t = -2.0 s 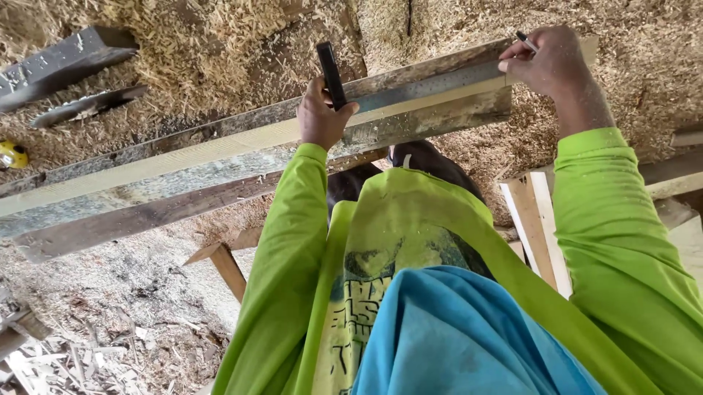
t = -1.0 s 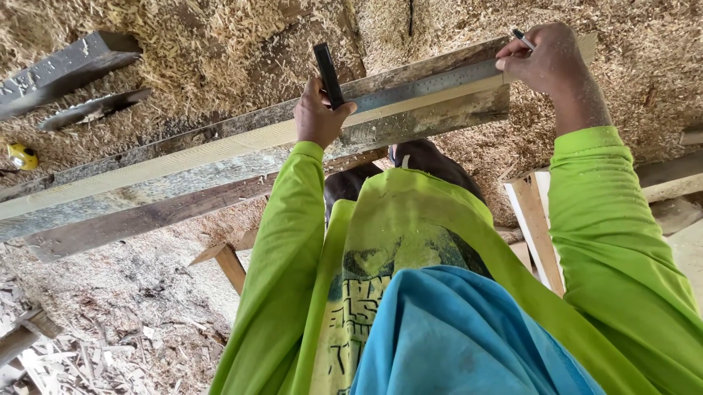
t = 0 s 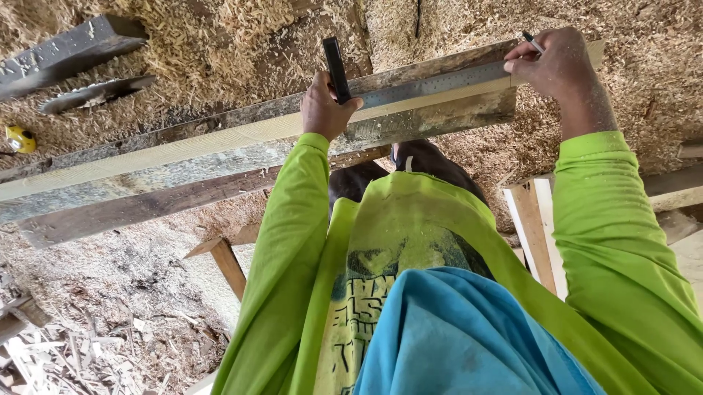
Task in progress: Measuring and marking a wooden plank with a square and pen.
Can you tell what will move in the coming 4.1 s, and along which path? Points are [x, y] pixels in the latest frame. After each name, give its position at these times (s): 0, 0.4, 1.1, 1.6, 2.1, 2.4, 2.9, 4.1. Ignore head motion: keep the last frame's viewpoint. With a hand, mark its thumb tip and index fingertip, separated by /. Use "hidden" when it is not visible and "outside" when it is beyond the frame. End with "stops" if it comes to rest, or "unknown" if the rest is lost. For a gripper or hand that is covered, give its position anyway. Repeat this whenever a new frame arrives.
white pen with black ends: [533, 42] [532, 42] [586, 77] [454, 91] [434, 98] [435, 103] [435, 97] [440, 98]
right hand: [511, 64]/[513, 59] [509, 65]/[512, 60] [654, 39]/[587, 54] [429, 80]/[422, 89] [403, 97]/[404, 99] [398, 98]/[410, 100] [404, 92]/[409, 95] [408, 93]/[413, 97]

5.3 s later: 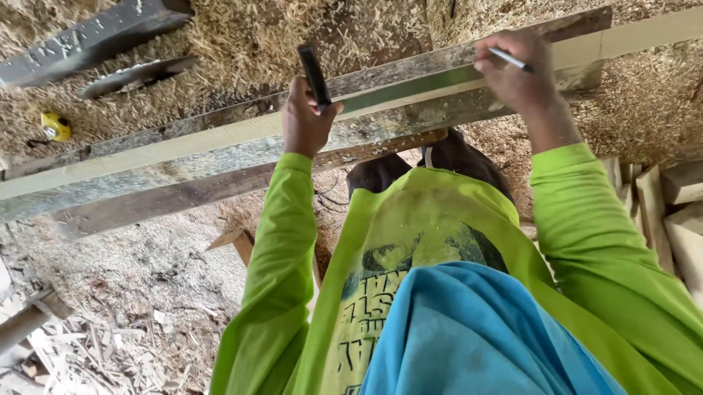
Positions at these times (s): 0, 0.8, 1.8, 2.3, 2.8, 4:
metal try square with black handle: [371, 99] [359, 94] [359, 95] [361, 94] [361, 94] [293, 106]
white pen with black ends: [510, 59] [518, 49] [529, 59] [411, 103] [410, 102] [437, 70]
left hand: [339, 103]/[316, 90] [327, 99]/[302, 83] [335, 99]/[307, 82] [344, 91]/[317, 76] [344, 92]/[316, 74] [263, 110]/[240, 94]
right hand: [476, 52]/[478, 49] [476, 49]/[480, 41] [481, 37]/[470, 43] [377, 95]/[382, 100] [381, 97]/[385, 102] [405, 60]/[409, 61]

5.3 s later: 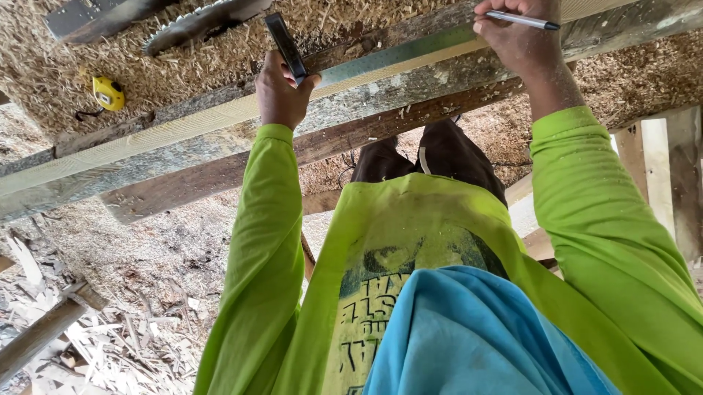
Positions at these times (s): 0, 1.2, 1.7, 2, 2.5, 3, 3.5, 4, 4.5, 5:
metal try square with black handle: [349, 69] [340, 74] [342, 76] [318, 88] [286, 99] [287, 99] [282, 94] [295, 88] [291, 86] [289, 86]
white pen with black ends: [520, 20] [388, 82] [388, 82] [454, 57] [433, 55] [431, 56] [428, 54] [338, 97] stops
left hand: [315, 74]/[294, 59] [323, 75]/[290, 48] [322, 76]/[288, 47] [295, 85]/[275, 72] [257, 100]/[233, 85] [256, 101]/[233, 86] [257, 95]/[232, 78] [275, 88]/[248, 70] [275, 83]/[235, 52] [273, 86]/[238, 65]
right hand: [478, 17]/[493, 20] [355, 78]/[359, 81] [353, 77]/[359, 83] [428, 34]/[426, 37] [399, 58]/[401, 53] [396, 54]/[401, 52] [393, 52]/[398, 51] [303, 98]/[311, 102] [303, 88]/[308, 92] [299, 89]/[306, 94]

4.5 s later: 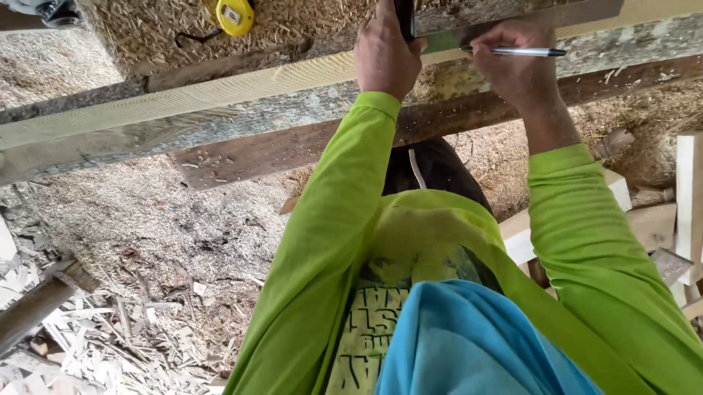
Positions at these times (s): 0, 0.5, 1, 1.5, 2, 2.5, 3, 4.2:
metal try square with black handle: [443, 41] [444, 40] [440, 47] [394, 48] [397, 46] [396, 48] [397, 53] [375, 47]
white pen with black ends: [518, 52] [515, 54] [639, 23] [591, 13] [599, 12] [599, 16] [625, 22] [443, 63]
left hand: [417, 37]/outside [418, 39]/[389, 7] [412, 43]/[389, 18] [358, 53]/[331, 31] [358, 52]/[334, 33] [357, 51]/[335, 29] [359, 54]/[331, 29] [354, 42]/[324, 11]
right hand: [476, 41]/[475, 48] [472, 41]/[473, 49] outside [547, 0]/outside [550, 3]/outside [551, 8]/[554, 5] outside/[555, 19] [406, 53]/[407, 57]

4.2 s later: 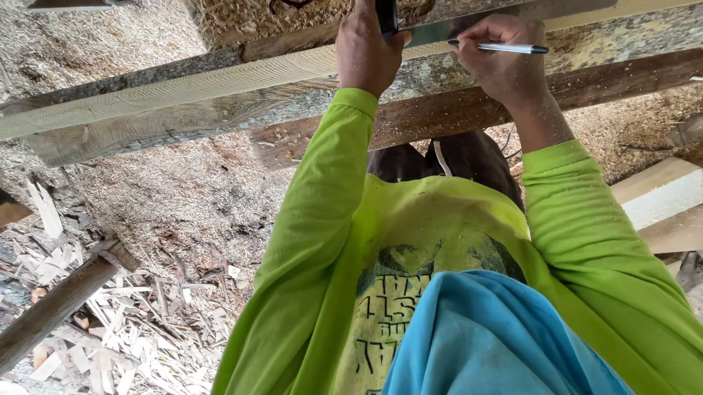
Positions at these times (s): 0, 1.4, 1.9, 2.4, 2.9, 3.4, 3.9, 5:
metal try square with black handle: [431, 33] [355, 52] [360, 50] [363, 47] [388, 33] [397, 25] [400, 21] [413, 15]
white pen with black ends: [504, 47] [579, 14] [585, 8] [591, 4] [497, 46] [442, 52] [443, 46] hidden
left hand: [408, 29]/outside [342, 53]/[321, 28] [346, 52]/[325, 32] [346, 49]/[322, 28] [351, 42]/[318, 14] [352, 38]/[324, 16] [354, 33]/[330, 23] [349, 38]/[314, 6]
right hand: [465, 38]/[465, 42] [532, 11]/[544, 13] [538, 8]/[545, 4] [543, 5]/outside [454, 27]/[449, 31] [403, 46]/[405, 48] [405, 42]/[404, 44] [567, 9]/[560, 4]

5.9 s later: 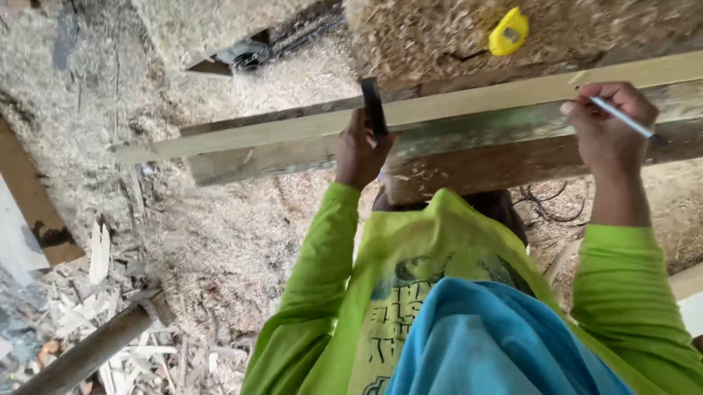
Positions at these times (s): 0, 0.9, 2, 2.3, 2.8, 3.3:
metal try square with black handle: [423, 134] [448, 27] [430, 10] stops
white pen with black ends: [622, 117] [695, 222] [509, 121] [549, 59] [521, 49] [525, 47]
yellow tape measure: [507, 33] [507, 33] [462, 141] [310, 123] [271, 103] [274, 101]
left hand: [393, 135]/[373, 119] [447, 5]/outside [479, 145]/[483, 98] [337, 124]/[322, 119] [283, 98]/[280, 101] [284, 96]/[280, 99]
right hand: [571, 108]/[582, 103] outside/[670, 196] [478, 139]/[475, 132] [503, 74]/[506, 78] [491, 67]/[497, 68] [493, 68]/[494, 67]

